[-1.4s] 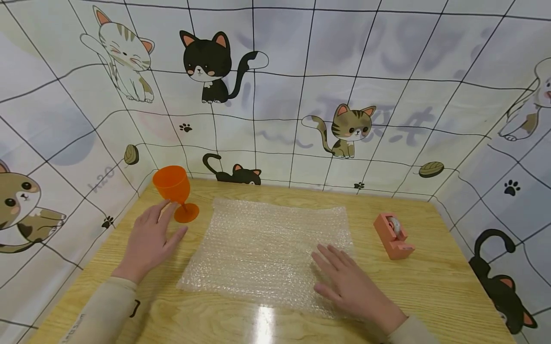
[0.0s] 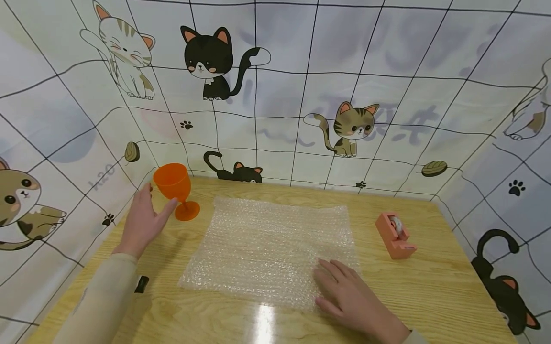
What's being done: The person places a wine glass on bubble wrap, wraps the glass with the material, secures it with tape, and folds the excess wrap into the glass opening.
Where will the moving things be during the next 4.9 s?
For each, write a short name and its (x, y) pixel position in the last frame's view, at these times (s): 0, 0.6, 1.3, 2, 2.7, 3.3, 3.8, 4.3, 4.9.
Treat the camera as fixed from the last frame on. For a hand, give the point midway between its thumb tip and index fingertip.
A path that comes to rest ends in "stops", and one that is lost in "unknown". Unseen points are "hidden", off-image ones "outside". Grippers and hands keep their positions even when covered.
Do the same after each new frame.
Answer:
orange plastic wine glass: (177, 189) (177, 189) (177, 190) (178, 192) (183, 195) (190, 197) (200, 200) (216, 207) (232, 212)
left hand: (165, 191) (172, 182) (175, 181) (175, 182) (181, 185) (189, 190) (199, 194) (217, 202) (234, 206)
right hand: (317, 286) (336, 285) (343, 289) (341, 288) stops

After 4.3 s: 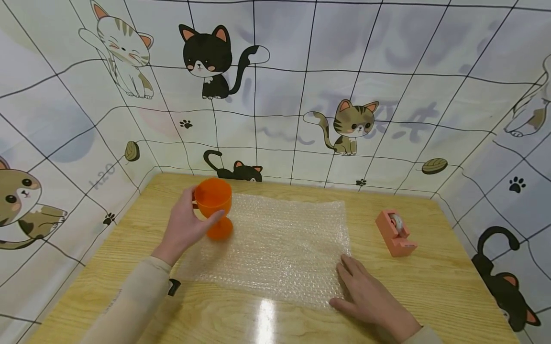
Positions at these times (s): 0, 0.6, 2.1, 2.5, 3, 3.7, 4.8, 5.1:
orange plastic wine glass: (215, 205) (231, 211) (279, 222) (291, 226) (305, 231) (321, 240) (331, 252) (331, 254)
left hand: (217, 200) (234, 205) (283, 216) (296, 221) (311, 226) (326, 233) (337, 238) (335, 234)

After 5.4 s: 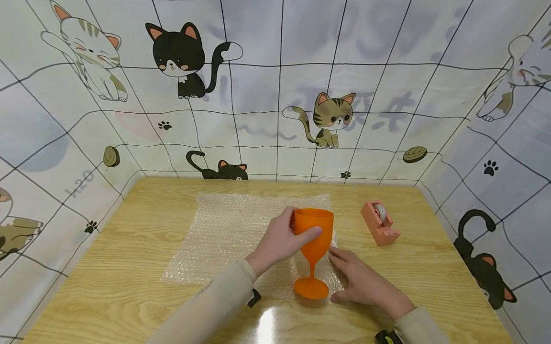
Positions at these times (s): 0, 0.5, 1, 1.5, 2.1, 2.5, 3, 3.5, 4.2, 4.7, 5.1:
left hand: (316, 223) (317, 223) (317, 220) (314, 223) (316, 225) (317, 228) (316, 219) (319, 231) (319, 235) stops
right hand: (332, 276) (332, 276) (332, 277) (332, 277) (332, 277) (332, 277) (332, 277) (333, 277) (335, 269) (341, 251) (340, 245)

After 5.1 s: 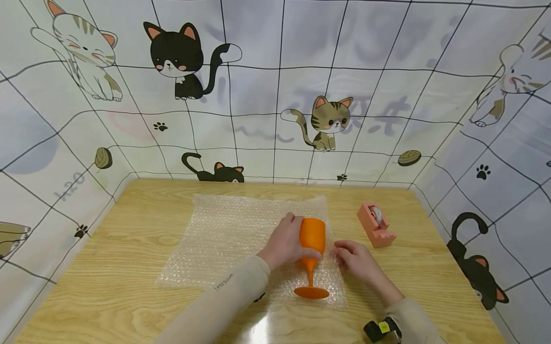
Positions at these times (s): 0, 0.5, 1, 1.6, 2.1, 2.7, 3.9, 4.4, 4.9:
orange plastic wine glass: (312, 250) (311, 250) (309, 249) (301, 249) (296, 249) (289, 249) (279, 249) stops
clear bubble wrap sheet: (256, 247) (255, 247) (254, 247) (250, 246) (248, 246) (246, 246) stops
left hand: (316, 238) (315, 238) (312, 237) (301, 237) (295, 238) (287, 240) (275, 226) (280, 237) (277, 238)
right hand: (338, 248) (329, 250) (326, 241) (318, 239) (311, 237) (301, 234) (283, 232) stops

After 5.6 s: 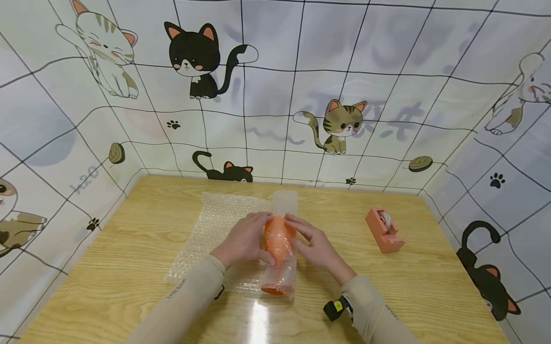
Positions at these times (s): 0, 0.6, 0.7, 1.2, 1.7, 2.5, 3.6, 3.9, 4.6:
orange plastic wine glass: (279, 247) (274, 248) (273, 248) (270, 249) (267, 249) (264, 249) (260, 248) (258, 248) (253, 249)
left hand: (279, 240) (272, 241) (271, 241) (265, 240) (261, 240) (256, 238) (256, 230) (258, 233) (251, 233)
right hand: (291, 231) (284, 234) (283, 233) (283, 230) (278, 232) (269, 231) (263, 230) stops

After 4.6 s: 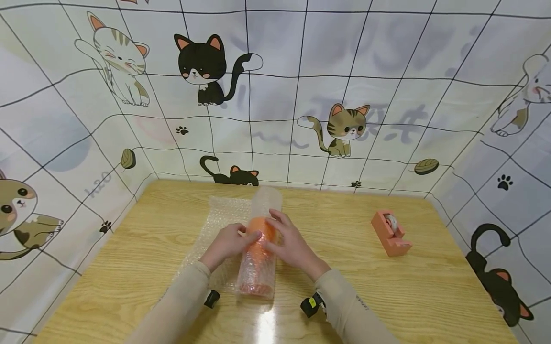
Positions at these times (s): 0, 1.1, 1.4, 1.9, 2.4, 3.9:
orange plastic wine glass: (258, 250) (251, 249) (250, 249) (247, 249) (244, 248) (236, 249)
clear bubble wrap sheet: (245, 246) (241, 245) (241, 245) (240, 245) (238, 245) (233, 244)
left hand: (257, 235) (245, 238) (242, 233) (241, 230) (242, 230) (233, 233)
right hand: (267, 231) (259, 236) (257, 236) (252, 236) stops

